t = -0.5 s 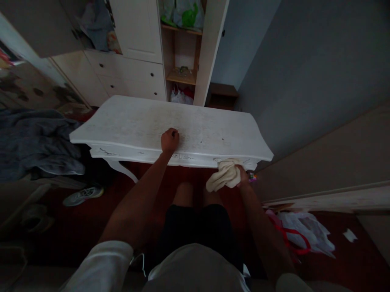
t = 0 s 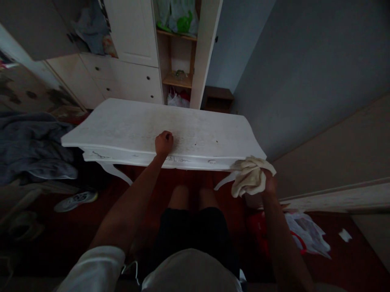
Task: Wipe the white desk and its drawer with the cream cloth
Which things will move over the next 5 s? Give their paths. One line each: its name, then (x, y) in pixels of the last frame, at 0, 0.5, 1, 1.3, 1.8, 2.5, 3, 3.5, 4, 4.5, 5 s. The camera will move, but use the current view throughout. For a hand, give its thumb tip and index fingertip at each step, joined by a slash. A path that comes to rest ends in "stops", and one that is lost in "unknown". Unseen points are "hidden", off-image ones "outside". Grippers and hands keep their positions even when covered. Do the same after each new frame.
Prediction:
white desk drawer: (210, 163) (210, 163) (210, 163) (210, 163) (210, 163) (211, 163) (212, 163) (214, 172) (217, 184) (217, 190) (215, 191)
left hand: (170, 136)/(172, 135) (170, 136)/(172, 135) (169, 136)/(171, 135) (168, 136)/(170, 135) (172, 145)/(174, 143) (211, 161)/(215, 166) (211, 162)/(215, 166) (216, 182)/(219, 187) (222, 207)/(222, 212) (222, 222)/(221, 224) (220, 223)/(218, 225)

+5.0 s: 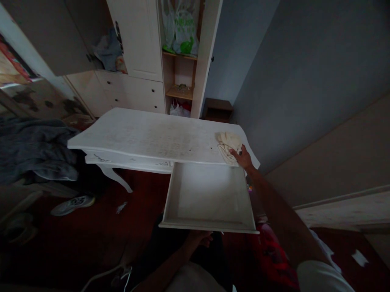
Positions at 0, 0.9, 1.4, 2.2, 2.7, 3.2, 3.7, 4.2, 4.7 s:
cream cloth: (229, 146) (217, 182) (194, 179) (180, 196) (166, 201) (180, 193) (175, 206) (204, 209) (230, 212)
right hand: (230, 150)/(236, 145) (222, 186)/(232, 176) (196, 184)/(202, 169) (178, 200)/(174, 189) (165, 214)/(162, 197) (172, 173)/(172, 164) (178, 230)/(170, 222) unknown

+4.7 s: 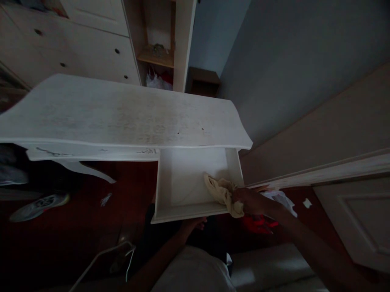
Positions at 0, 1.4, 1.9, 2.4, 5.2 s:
cream cloth: (224, 193) (213, 174) (209, 169) (206, 165) hidden
right hand: (241, 205)/(233, 205) (222, 190)/(220, 173) unknown

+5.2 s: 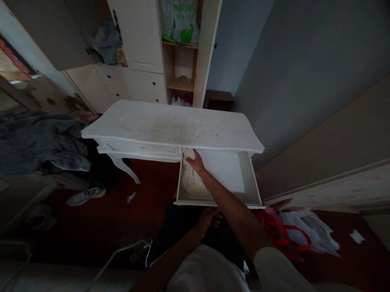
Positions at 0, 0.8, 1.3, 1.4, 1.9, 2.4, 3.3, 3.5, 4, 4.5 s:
cream cloth: hidden (190, 176) (194, 194) (205, 196) (238, 192) (252, 153) (229, 130) (232, 131) stops
white desk drawer: (218, 179) (217, 180) (217, 179) (217, 180) (211, 180) (210, 182) (214, 183) (214, 184) (213, 181) (216, 179)

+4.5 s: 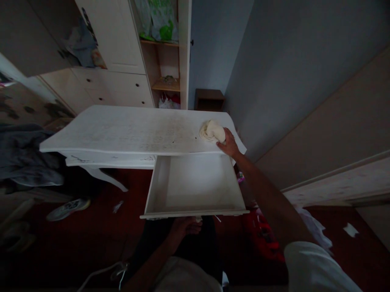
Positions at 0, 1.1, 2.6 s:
white desk drawer: (194, 187) (193, 164) (193, 161)
left hand: (195, 217)/(198, 220) (192, 169)/(193, 171) (193, 159)/(192, 159)

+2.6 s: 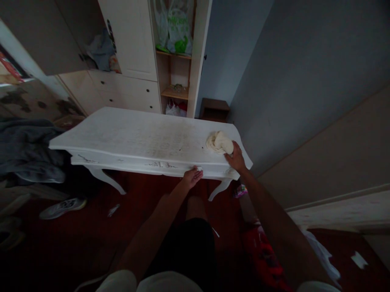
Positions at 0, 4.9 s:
cream cloth: (219, 143) (195, 190)
left hand: (199, 168)/(198, 169) (190, 181)/(191, 180)
right hand: (226, 154)/(231, 141) (234, 153)/(232, 150)

